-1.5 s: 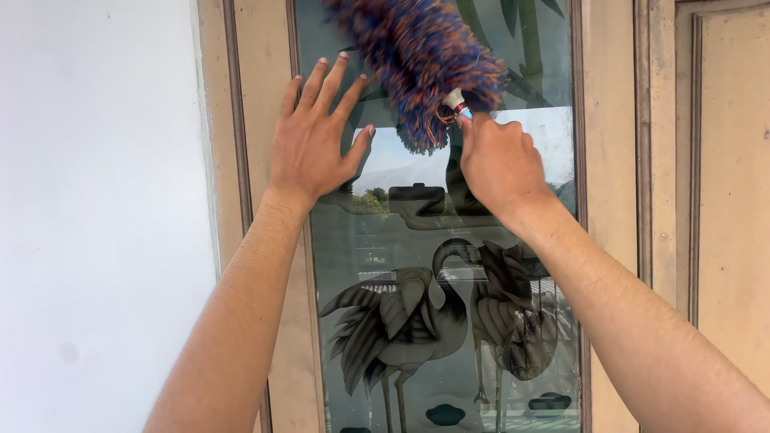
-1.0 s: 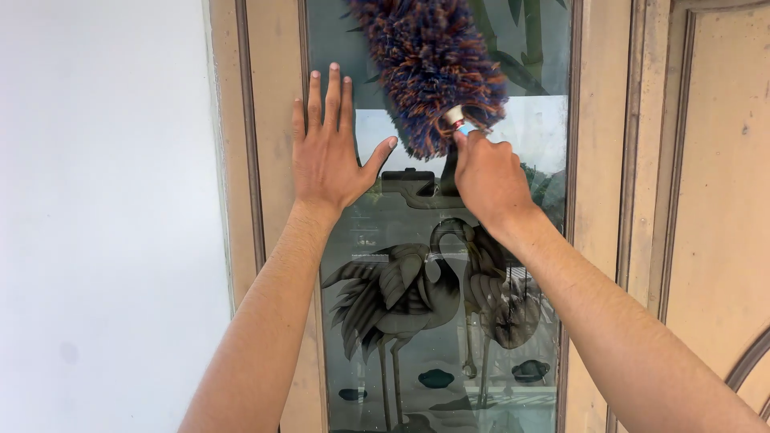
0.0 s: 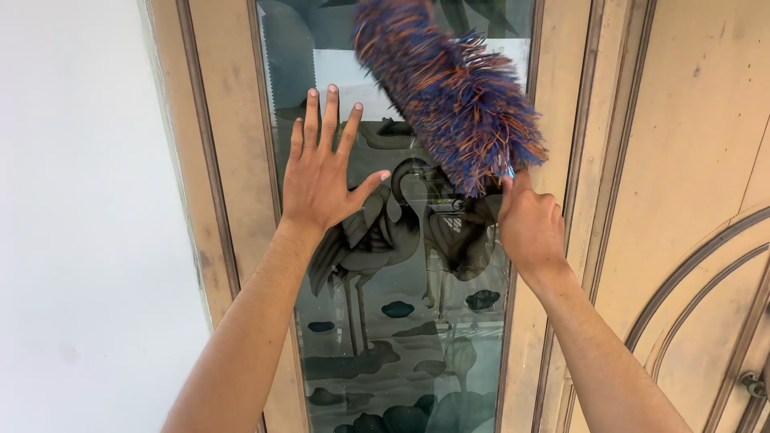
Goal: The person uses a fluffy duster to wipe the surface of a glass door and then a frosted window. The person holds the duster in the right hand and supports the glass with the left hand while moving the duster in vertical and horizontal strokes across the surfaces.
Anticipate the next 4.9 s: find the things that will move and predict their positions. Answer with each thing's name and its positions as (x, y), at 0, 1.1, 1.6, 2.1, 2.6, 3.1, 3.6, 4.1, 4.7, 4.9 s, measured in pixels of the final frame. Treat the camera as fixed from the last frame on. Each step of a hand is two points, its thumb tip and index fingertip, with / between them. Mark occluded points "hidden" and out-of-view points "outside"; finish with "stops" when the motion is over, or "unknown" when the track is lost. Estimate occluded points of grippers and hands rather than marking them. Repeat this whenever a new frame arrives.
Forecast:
blue and orange fluffy duster: (455, 102) (434, 98) (362, 104) (380, 141) (513, 135) (431, 105) (385, 119) (520, 139) (490, 162) (423, 167)
left hand: (391, 173)/(359, 103) (374, 205)/(340, 136) (347, 210)/(297, 156) (368, 234)/(327, 184) (373, 234)/(334, 184) (371, 238)/(355, 165) (367, 229)/(334, 159) (365, 230)/(336, 160) (362, 228)/(332, 161) (358, 227)/(326, 157)
right hand: (506, 182)/(518, 199) (454, 168)/(463, 190) (436, 169)/(453, 184) (463, 226)/(471, 236) (502, 238)/(495, 265) (470, 184)/(472, 215) (424, 215)/(434, 229) (520, 251)/(511, 263) (516, 254)/(512, 275) (461, 279)/(460, 279)

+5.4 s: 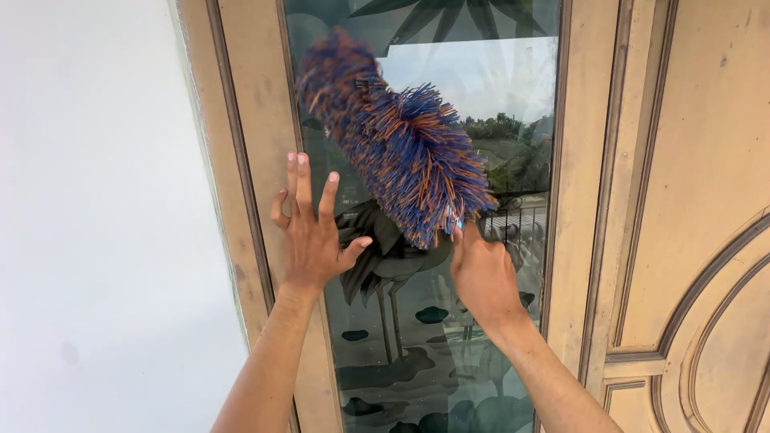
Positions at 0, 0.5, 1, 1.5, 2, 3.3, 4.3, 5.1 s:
blue and orange fluffy duster: (403, 147) (422, 162) (533, 184) (485, 191) (512, 170) (434, 105) (518, 123) (441, 267)
left hand: (378, 239)/(336, 170) (384, 254)/(352, 174) (381, 246)/(362, 176) (387, 239)/(370, 181) (385, 238)/(366, 180) (390, 242)/(368, 184) (369, 229)/(347, 191) (375, 260)/(347, 211)
right hand: (457, 232)/(462, 254) (470, 262)/(473, 294) (534, 289)/(532, 306) (531, 303)/(526, 301) (511, 290)/(512, 310) (454, 205)/(452, 234) (507, 228)/(504, 252) (508, 344)/(519, 370)

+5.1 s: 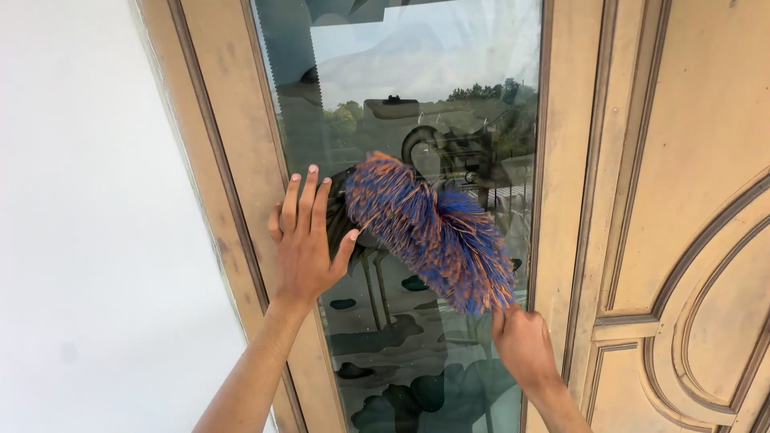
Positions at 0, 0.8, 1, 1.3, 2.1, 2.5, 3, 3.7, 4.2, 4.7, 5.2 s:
blue and orange fluffy duster: (433, 236) (371, 157) (368, 239) (476, 222) (424, 206) (499, 258) (510, 324) (517, 362) (524, 387) (404, 320) (399, 352)
left hand: (358, 230)/(328, 181) (366, 279)/(285, 231) (355, 286)/(288, 236) (389, 314)/(349, 255) (357, 322)/(301, 261) (374, 348)/(343, 292) (413, 366)/(418, 321) (418, 350)/(421, 308) (437, 361)/(443, 321) (377, 341)/(358, 304) (339, 378)/(303, 320)
right hand: (501, 310)/(511, 334) (419, 223)/(429, 243) (451, 303)/(461, 298) (518, 324)/(526, 357) (458, 282)/(466, 311) (525, 364)/(527, 389) (544, 425)/outside outside outside (467, 403)/(469, 427) (455, 423)/(456, 414)

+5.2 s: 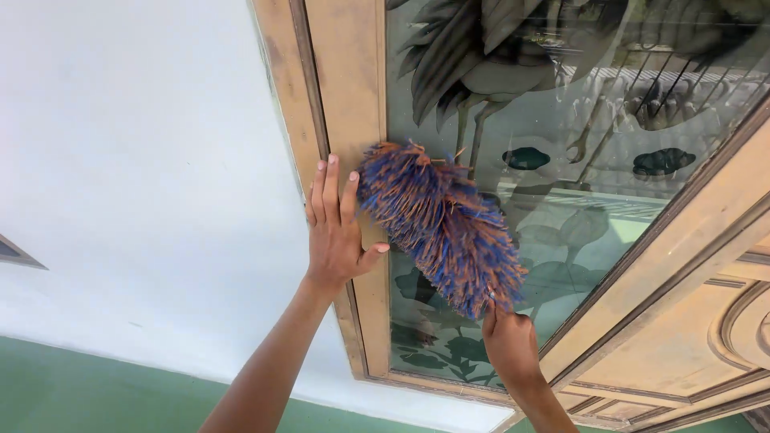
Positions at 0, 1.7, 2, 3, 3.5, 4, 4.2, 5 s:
blue and orange fluffy duster: (445, 229) hidden (12, 299) hidden hidden (91, 152) (5, 142) outside
left hand: (387, 249)/(354, 176) outside outside outside outside outside outside outside

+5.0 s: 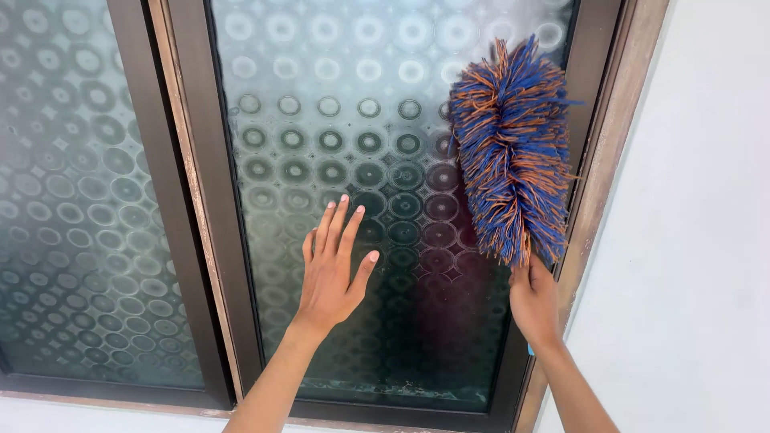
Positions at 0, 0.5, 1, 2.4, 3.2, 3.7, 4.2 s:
blue and orange fluffy duster: (514, 154) (514, 59) (535, 49) outside outside outside outside
left hand: (376, 253)/(364, 209) (415, 129)/(406, 86) (427, 138)/(415, 92) (418, 118)/(409, 69) (319, 95)/(306, 45) (314, 90)/(303, 42) (425, 142)/(440, 100)
right hand: (526, 259)/(509, 270) (538, 150)/(534, 169) (541, 139)/(533, 166) (544, 103)/(542, 132) outside/(352, 18) (369, 24)/(385, 51) (531, 53)/(528, 86)

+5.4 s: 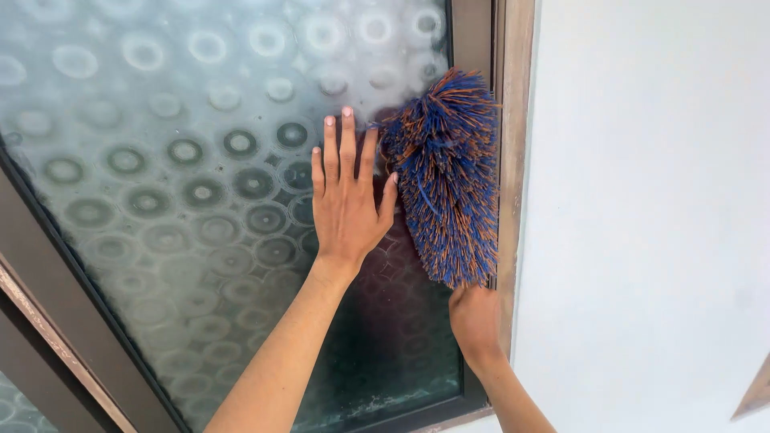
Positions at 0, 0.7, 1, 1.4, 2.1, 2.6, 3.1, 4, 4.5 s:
blue and orange fluffy duster: (448, 178) (447, 251) (451, 223) (445, 384) (444, 323) (440, 108) (325, 57) outside outside
left hand: (396, 171)/(375, 123) (406, 263)/(389, 223) (407, 274)/(393, 234) (372, 325)/(362, 284) (357, 326)/(347, 284) (278, 188)/(230, 137) (223, 164)/(155, 100) (172, 204)/(129, 139) (105, 189)/(59, 117)
right hand: (464, 269)/(460, 295) (463, 330)/(460, 347) (467, 306)/(460, 327) outside (451, 407)/(441, 424) (420, 230)/(419, 268) (403, 145)/(414, 186) (230, 19)/(270, 47) (201, 15)/(250, 43)

